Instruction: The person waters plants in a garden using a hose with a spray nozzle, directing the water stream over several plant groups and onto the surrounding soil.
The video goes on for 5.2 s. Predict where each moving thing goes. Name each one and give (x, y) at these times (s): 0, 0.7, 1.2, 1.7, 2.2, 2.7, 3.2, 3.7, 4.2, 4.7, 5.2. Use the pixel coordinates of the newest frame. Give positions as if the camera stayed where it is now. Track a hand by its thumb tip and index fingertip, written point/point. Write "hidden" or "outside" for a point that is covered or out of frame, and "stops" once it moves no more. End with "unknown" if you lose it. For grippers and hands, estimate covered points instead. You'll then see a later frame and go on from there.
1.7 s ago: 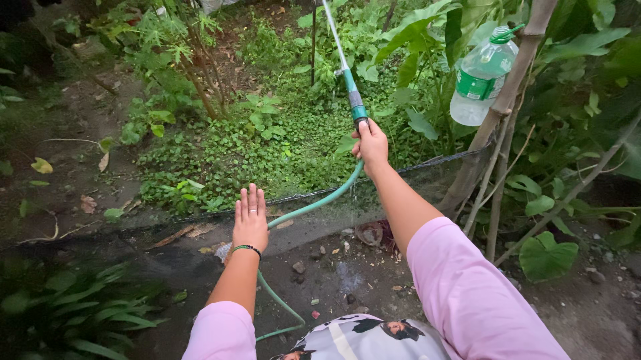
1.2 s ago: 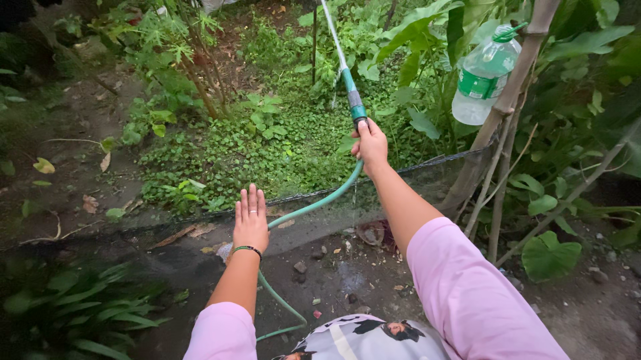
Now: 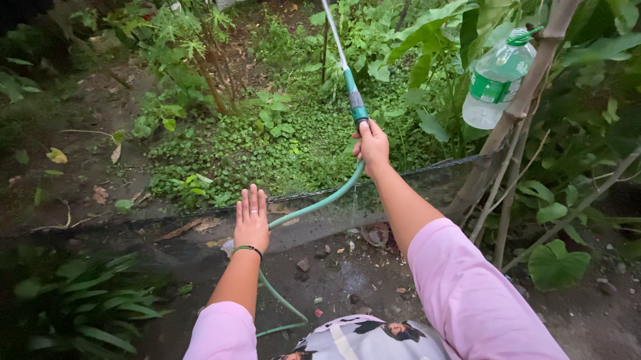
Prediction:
green garden hose with spray nozzle: (358, 105) (354, 105) (352, 104) (345, 104) (337, 104) (334, 105) (331, 107) (327, 114) (326, 113) (319, 115) (319, 112)
left hand: (267, 228)/(259, 190) (262, 228)/(257, 190) (265, 232)/(254, 191) (258, 225)/(251, 195) (252, 234)/(245, 197) (252, 236)/(242, 199) (254, 241)/(241, 202) (252, 246)/(240, 208) (250, 247)/(237, 207) (242, 248)/(226, 209) (243, 247)/(227, 209)
right hand: (364, 124)/(358, 122) (360, 123)/(355, 121) (359, 123)/(353, 120) (353, 123)/(347, 121) (346, 123)/(341, 119) (342, 124)/(337, 122) (339, 126)/(335, 121) (336, 132)/(331, 128) (334, 129)/(328, 129) (327, 131)/(321, 133) (326, 128)/(321, 129)

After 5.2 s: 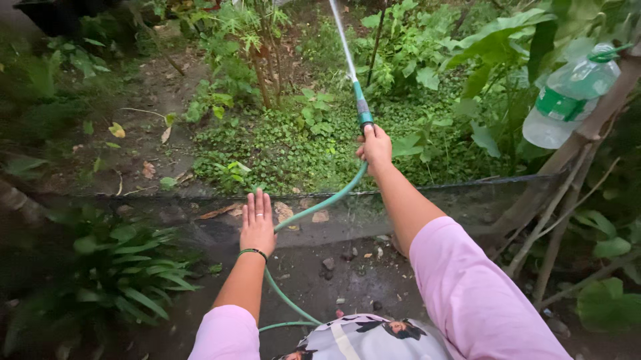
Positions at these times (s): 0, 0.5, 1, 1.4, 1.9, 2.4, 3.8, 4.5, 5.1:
green garden hose with spray nozzle: (364, 110) (360, 115) (359, 115) (361, 114) (360, 117) (359, 119) (352, 124) (351, 124) (346, 121)
right hand: (368, 128)/(363, 128) (365, 129)/(359, 134) (365, 131)/(359, 135) (366, 130)/(360, 134) (366, 132)/(360, 136) (364, 133)/(358, 136) (358, 137)/(353, 143) (357, 138)/(352, 143) (354, 136)/(348, 140)

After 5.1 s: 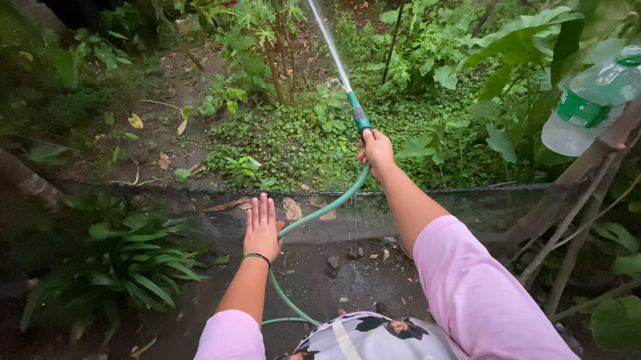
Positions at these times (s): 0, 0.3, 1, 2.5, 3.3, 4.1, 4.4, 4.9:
green garden hose with spray nozzle: (360, 116) (360, 118) (357, 119) (283, 137) (265, 143) (261, 145) stops
left hand: (279, 238)/(268, 198) (279, 239)/(268, 199) (278, 240)/(266, 199) (165, 258)/(155, 219) (160, 279)/(139, 240) (166, 278)/(146, 239) (165, 279)/(146, 238) (160, 277)/(146, 237)
right hand: (367, 131)/(361, 135) (367, 132)/(361, 136) (364, 133)/(358, 138) (291, 150)/(287, 157) (275, 158)/(272, 164) (272, 159)/(269, 163) stops

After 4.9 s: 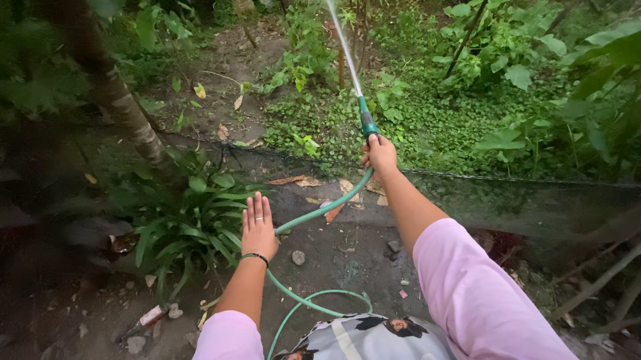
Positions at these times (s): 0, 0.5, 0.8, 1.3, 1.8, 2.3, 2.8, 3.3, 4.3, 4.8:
green garden hose with spray nozzle: (367, 120) (366, 120) (362, 120) (358, 119) (356, 118) (352, 117) (346, 116) (343, 118) (338, 120) (334, 119)
left hand: (269, 234)/(262, 196) (267, 234)/(261, 196) (268, 233)/(261, 196) (266, 234)/(260, 197) (265, 233)/(259, 197) (263, 234)/(255, 197) (262, 236)/(252, 198) (257, 237)/(247, 200) (253, 236)/(245, 199) (251, 238)/(244, 200)
right hand: (372, 136)/(367, 140) (372, 136)/(366, 139) (368, 135)/(363, 140) (366, 134)/(361, 139) (365, 134)/(360, 137) (359, 132)/(355, 138) (355, 132)/(349, 136) (353, 134)/(349, 133) (347, 136)/(342, 137) (343, 135)/(338, 139)

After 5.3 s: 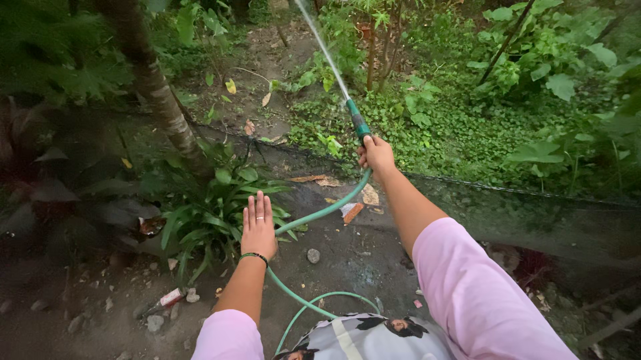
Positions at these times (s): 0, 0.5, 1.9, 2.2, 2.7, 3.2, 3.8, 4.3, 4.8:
green garden hose with spray nozzle: (358, 122) (358, 121) (352, 126) (350, 126) (350, 126) (343, 134) (330, 126) stops
left hand: (268, 235)/(264, 197) (269, 233)/(263, 196) (268, 237)/(261, 199) (268, 237)/(261, 200) (265, 240)/(260, 202) (259, 241)/(254, 205) (252, 241)/(245, 204) stops
right hand: (367, 137)/(362, 142) (368, 138)/(362, 140) (361, 141)/(356, 141) (360, 141)/(355, 140) (360, 142)/(357, 141) (353, 147)/(349, 147) (342, 142)/(337, 142) stops

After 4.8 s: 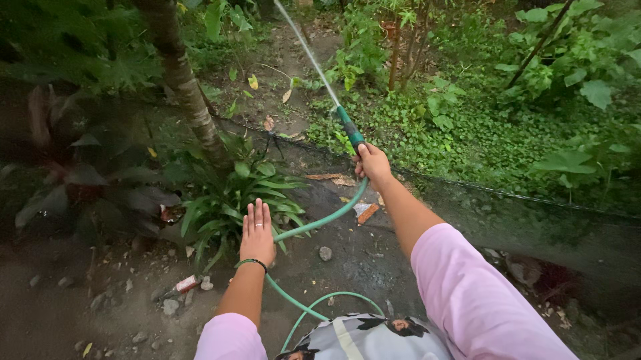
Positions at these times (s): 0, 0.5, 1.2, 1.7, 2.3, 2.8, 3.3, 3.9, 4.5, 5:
green garden hose with spray nozzle: (351, 130) (349, 131) (346, 128) (344, 128) (343, 129) (342, 129) (340, 130) (333, 130) (329, 131) (327, 134)
left hand: (266, 243)/(263, 205) (270, 240)/(263, 204) (267, 241)/(261, 204) (265, 240)/(260, 205) (264, 240)/(261, 204) (263, 241)/(260, 204) (264, 242)/(258, 207) (260, 243)/(259, 208) (249, 244)/(251, 210) (247, 248)/(249, 213)
right hand: (361, 146)/(356, 145) (360, 146)/(355, 147) (357, 144)/(353, 142) (356, 145)/(351, 145) (355, 145)/(350, 144) (355, 146)/(350, 143) (352, 146)/(348, 145) (348, 147)/(344, 143) (344, 151)/(340, 145) (341, 152)/(339, 148)

